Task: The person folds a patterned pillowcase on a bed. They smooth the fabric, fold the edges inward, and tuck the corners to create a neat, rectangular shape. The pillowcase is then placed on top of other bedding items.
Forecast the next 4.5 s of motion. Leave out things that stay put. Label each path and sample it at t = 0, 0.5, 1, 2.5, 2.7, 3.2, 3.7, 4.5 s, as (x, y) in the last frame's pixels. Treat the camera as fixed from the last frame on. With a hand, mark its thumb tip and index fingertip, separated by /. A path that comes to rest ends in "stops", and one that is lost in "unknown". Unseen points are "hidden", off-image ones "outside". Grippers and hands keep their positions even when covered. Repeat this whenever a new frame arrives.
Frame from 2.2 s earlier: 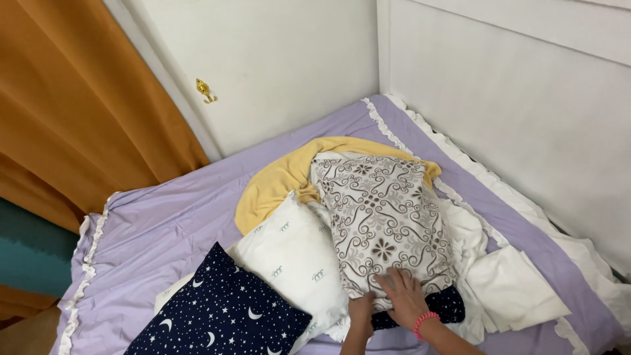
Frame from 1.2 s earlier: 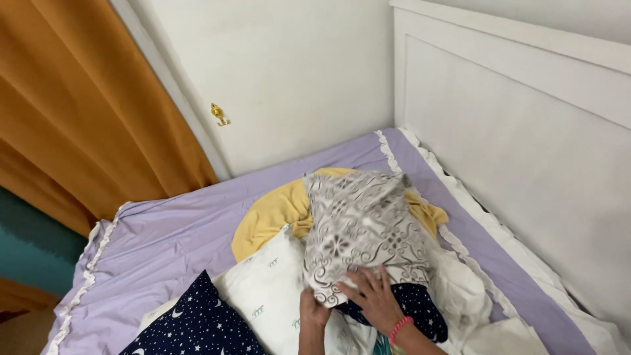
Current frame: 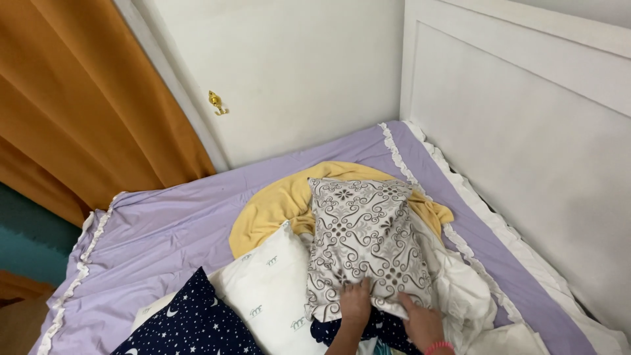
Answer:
grey patterned pillowcase with navy pillow inside: (367, 247) (364, 250) (360, 244) (371, 257) (371, 260) (375, 262) (371, 263) (384, 262)
left hand: (364, 291)/(365, 275) (395, 308)/(382, 263) (366, 281)/(367, 266) (348, 320)/(350, 311) (358, 339)/(353, 314) (346, 344)/(345, 321) (345, 322)/(342, 301) (364, 317)/(361, 308)
right hand: (405, 320)/(399, 297) (405, 282)/(401, 269) (392, 301)/(393, 275) (386, 331)/(372, 314) (393, 338)/(383, 326) (377, 327)/(364, 309) (385, 340)/(373, 315) (401, 318)/(394, 297)

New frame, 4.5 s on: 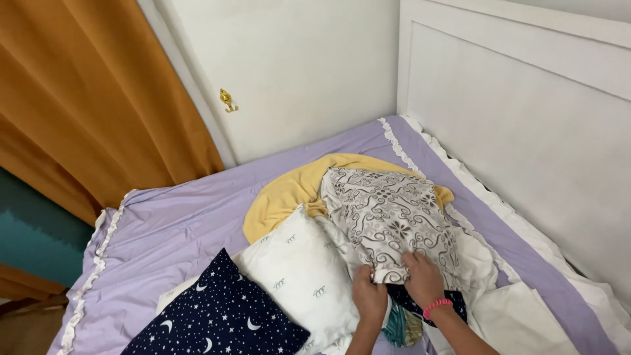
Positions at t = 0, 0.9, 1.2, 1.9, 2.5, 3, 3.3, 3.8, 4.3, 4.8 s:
grey patterned pillowcase with navy pillow inside: (392, 229) (393, 227) (382, 236) (370, 231) (385, 238) (391, 242) (391, 245) (387, 249) (387, 250) (382, 260)
left hand: (378, 278)/(375, 270) (365, 268)/(358, 259) (338, 273)/(332, 271) (376, 262)/(374, 237) (407, 265)/(410, 249) (390, 285)/(388, 282) (443, 310)/(434, 308) (363, 269)/(335, 262) (365, 272)/(359, 273) (370, 278)/(340, 263)
right hand: (411, 278)/(403, 260) (425, 283)/(418, 265) (415, 299)/(426, 283) (403, 256)/(402, 242) (420, 273)/(407, 229) (442, 278)/(432, 258) (447, 277)/(430, 262) (427, 266)/(429, 256) (426, 263)/(432, 269) (425, 268)/(436, 267)

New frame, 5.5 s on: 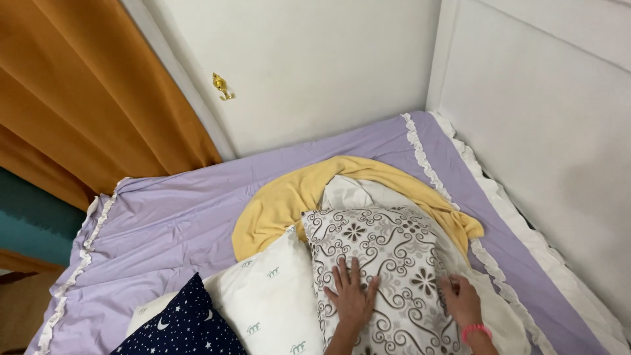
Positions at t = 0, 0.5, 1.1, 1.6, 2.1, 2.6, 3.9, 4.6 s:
grey patterned pillowcase with navy pillow inside: (380, 281) (378, 275) (385, 266) (385, 283) (393, 304) (415, 322) (408, 299) (406, 311)
left hand: (377, 278)/(353, 259) (332, 255)/(332, 260) (357, 255)/(349, 241) (347, 289)/(332, 273) outside/(353, 352) (371, 298)/(359, 286) outside/(367, 349) (390, 346)/outside
right hand: (441, 281)/(450, 284) (431, 263)/(430, 261) (427, 249)/(440, 241) (431, 288)/(444, 274) outside/(466, 348) (485, 290)/(492, 280) outside/(405, 335) (446, 271)/(454, 249)

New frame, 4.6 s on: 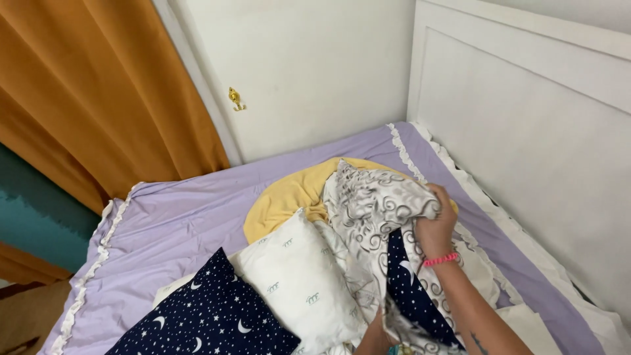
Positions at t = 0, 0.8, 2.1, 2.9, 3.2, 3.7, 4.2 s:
grey patterned pillowcase with navy pillow inside: (394, 247) (383, 258) (384, 252) (374, 251) (380, 248) (387, 260) (383, 258)
left hand: (384, 282)/(421, 294) (386, 290)/(363, 256) (399, 303)/(385, 275) (370, 298)/(372, 279) (374, 267)/(376, 261) (376, 288)/(375, 275) (367, 285)/(368, 269)
right hand: (421, 206)/(425, 187) (418, 318)/(428, 301) (407, 286)/(400, 266) (414, 311)/(401, 294) (416, 302)/(403, 280) (392, 309)/(391, 266) (396, 308)/(390, 286)

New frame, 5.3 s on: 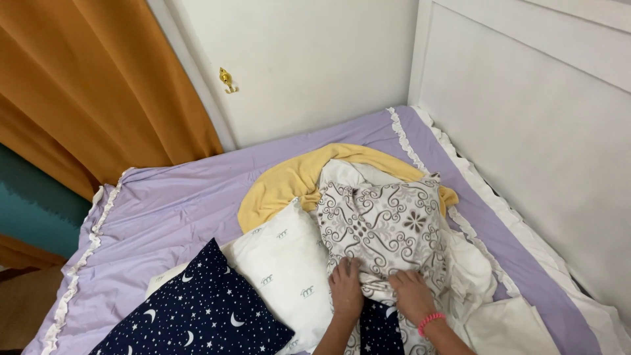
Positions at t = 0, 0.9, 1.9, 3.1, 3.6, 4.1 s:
grey patterned pillowcase with navy pillow inside: (383, 248) (389, 251) (378, 248) (372, 231) (377, 248) (374, 261)
left hand: (356, 281)/(358, 261) (353, 276)/(359, 264) (353, 274)/(338, 249) (355, 241)/(338, 231) (362, 311)/(344, 289) (372, 345)/(371, 328)
right hand: (402, 294)/(390, 280) (398, 307)/(392, 278) (399, 250)/(405, 248) (376, 237)/(385, 219) unknown

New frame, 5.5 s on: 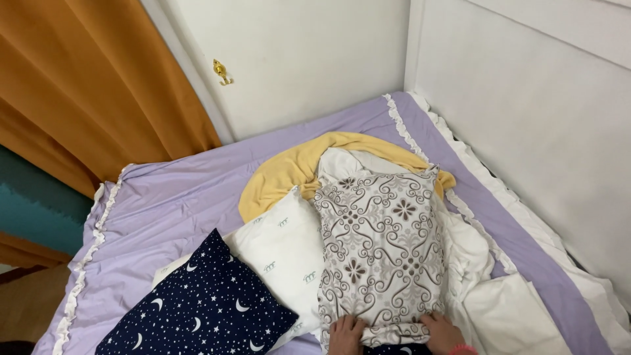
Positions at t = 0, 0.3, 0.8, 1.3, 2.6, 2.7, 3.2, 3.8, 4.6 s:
grey patterned pillowcase with navy pillow inside: (382, 258) (378, 257) (381, 242) (377, 203) (382, 209) (382, 209) (378, 216) (384, 213) (388, 211)
left hand: (358, 340)/(363, 322) (381, 347)/(367, 313) (361, 288)/(354, 279) (344, 215)/(333, 210) (363, 228)/(365, 236) (367, 229)/(367, 234) (360, 260)/(350, 226) (368, 223)/(367, 240) (392, 234)/(393, 245)
right hand: (428, 336)/(419, 318) (403, 293)/(414, 267) (411, 264)/(418, 258) (409, 207)/(413, 205) (391, 264)/(389, 222) (407, 252)/(396, 219) (402, 232)/(405, 234) (392, 249)/(391, 225) (428, 241)/(422, 241)

